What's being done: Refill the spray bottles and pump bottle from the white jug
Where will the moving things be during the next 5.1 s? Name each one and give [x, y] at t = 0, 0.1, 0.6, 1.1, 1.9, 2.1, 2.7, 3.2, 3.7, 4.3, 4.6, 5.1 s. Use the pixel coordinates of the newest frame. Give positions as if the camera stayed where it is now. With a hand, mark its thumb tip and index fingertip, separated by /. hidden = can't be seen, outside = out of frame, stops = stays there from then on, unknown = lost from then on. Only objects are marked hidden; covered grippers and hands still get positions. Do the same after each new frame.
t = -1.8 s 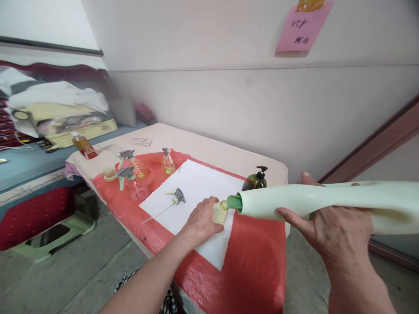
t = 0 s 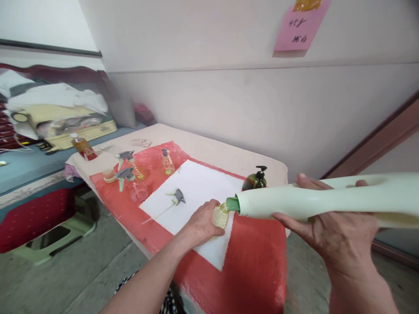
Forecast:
white detergent jug with green spout: [340, 197] [341, 197] [347, 196] [348, 196] [346, 197] [346, 196] [346, 196] [346, 196] [346, 196] [344, 197] [340, 197] [246, 178]
ribbed yellow spray bottle: [220, 217] [220, 217] [220, 216] [221, 217] [219, 215] [219, 216] [219, 216] [219, 217] [219, 217] [219, 218] [218, 217] [199, 206]
left hand: [223, 233]/[221, 209] [223, 232]/[221, 209] [224, 233]/[222, 209] [224, 232]/[221, 209] [222, 231]/[220, 208] [222, 232]/[219, 208] [222, 232]/[219, 209] [222, 232]/[219, 209] [222, 234]/[219, 210] [222, 234]/[219, 210] [221, 233]/[218, 210] [206, 209]/[198, 193]
right hand: [276, 208]/[305, 175] [276, 208]/[304, 175] [276, 208]/[305, 174] [278, 208]/[305, 175] [278, 211]/[306, 174] [280, 210]/[306, 173] [278, 210]/[307, 174] [276, 208]/[306, 173] [275, 208]/[302, 175] [274, 208]/[299, 175] [271, 205]/[297, 173] [268, 170]/[259, 165]

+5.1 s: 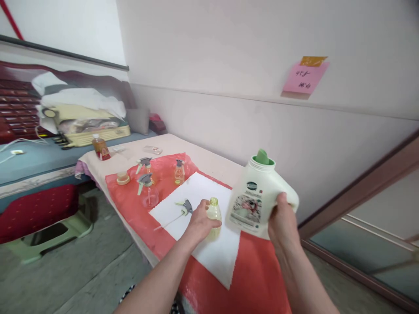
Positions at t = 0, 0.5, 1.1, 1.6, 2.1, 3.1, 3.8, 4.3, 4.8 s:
white detergent jug with green spout: [259, 198] [229, 187] [233, 188] stops
ribbed yellow spray bottle: [213, 219] [214, 221] [228, 223] [230, 225] [221, 237] [228, 231] [227, 225] stops
grey spray head with yellow-green collar: [187, 207] [187, 207] [187, 207] [191, 197] [168, 185] [212, 189] [204, 188] stops
left hand: [220, 223]/[212, 206] [222, 225]/[214, 207] [220, 207]/[218, 200] [196, 202]/[195, 202] [168, 185]/[170, 181] [220, 197]/[217, 196] [213, 194]/[210, 192] stops
right hand: [282, 193]/[271, 187] [234, 199]/[235, 195] [225, 236]/[236, 216] [229, 242]/[236, 218] [229, 257]/[226, 225] [233, 246]/[233, 223] [241, 224]/[222, 224] stops

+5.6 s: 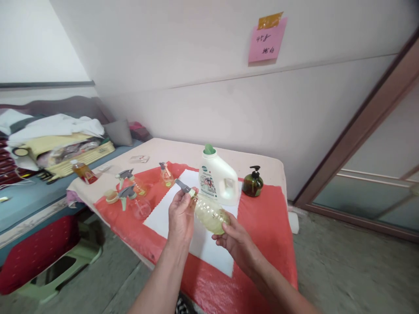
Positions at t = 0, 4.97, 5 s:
ribbed yellow spray bottle: [211, 215] [274, 191] [274, 191]
grey spray head with yellow-green collar: [185, 188] [284, 170] [284, 170]
clear pink spray bottle: [141, 208] [189, 227] [192, 232]
grey spray head with pale trigger: [127, 194] [163, 198] [165, 203]
left hand: [190, 192]/[188, 189] [162, 201]/[164, 202] [162, 204]/[165, 205]

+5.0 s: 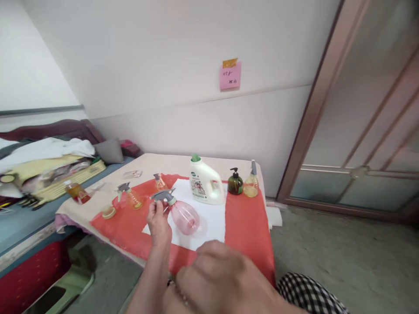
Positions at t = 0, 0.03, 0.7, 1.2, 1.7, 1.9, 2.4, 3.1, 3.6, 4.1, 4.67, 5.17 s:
clear pink spray bottle: [185, 218] [188, 221] [223, 271] [218, 277] [220, 274] [220, 276] [220, 263] [215, 259] [217, 258] [214, 271] [222, 271] [217, 259]
grey spray head with pale trigger: [164, 197] [166, 200] [209, 222] [201, 233] [189, 232] [190, 234] [188, 237] [183, 234] [185, 234] [185, 236] [166, 227] [142, 205]
left hand: [162, 200]/[164, 202] [163, 202]/[165, 204] [201, 241]/[205, 237] [205, 240]/[209, 233] [195, 237]/[201, 236] [196, 236]/[203, 236] [195, 238]/[200, 234] [189, 235]/[196, 233] [192, 236]/[198, 233] [191, 235]/[197, 232] [169, 224]/[177, 222] [144, 197]/[153, 198]

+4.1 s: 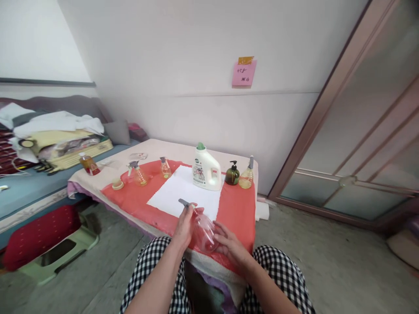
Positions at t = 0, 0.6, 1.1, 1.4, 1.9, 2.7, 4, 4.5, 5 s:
white detergent jug with green spout: [206, 168] [206, 168] [206, 168] [206, 168] [204, 167] [238, 181] [242, 175] stops
clear pink spray bottle: [206, 231] [212, 235] [209, 226] [195, 196] stops
grey spray head with pale trigger: [186, 205] [171, 196] [151, 178] [144, 176] [143, 176] [150, 173] stops
left hand: [191, 204]/[195, 205] [175, 193]/[180, 194] [154, 172]/[160, 175] [146, 171]/[152, 173] [145, 171]/[152, 173] [153, 168]/[159, 172] stops
right hand: [216, 232]/[212, 222] [210, 247]/[214, 225] [210, 236]/[216, 220] [193, 202]/[201, 192] [202, 173]/[211, 169] [223, 189]/[225, 171] [223, 182]/[218, 167] stops

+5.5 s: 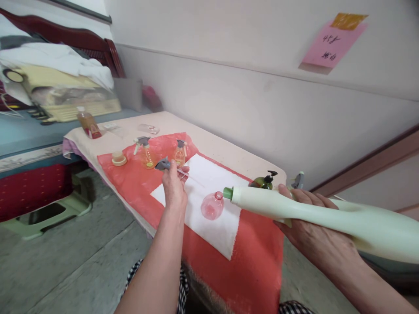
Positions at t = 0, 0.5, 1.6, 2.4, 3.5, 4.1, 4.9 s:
white detergent jug with green spout: [327, 218] [327, 217] [321, 217] [323, 217] hidden [228, 159] [237, 163]
clear pink spray bottle: [212, 206] [212, 206] [212, 206] [212, 206] [212, 206] [212, 206] [224, 206]
grey spray head with pale trigger: [164, 165] [164, 165] [162, 165] [163, 165] [162, 165] [169, 162] [220, 175]
left hand: [172, 159]/[177, 164] [172, 159]/[177, 164] [171, 159]/[177, 164] [171, 159]/[177, 165] [169, 158]/[176, 165] [177, 157]/[182, 161] [231, 180]/[228, 181]

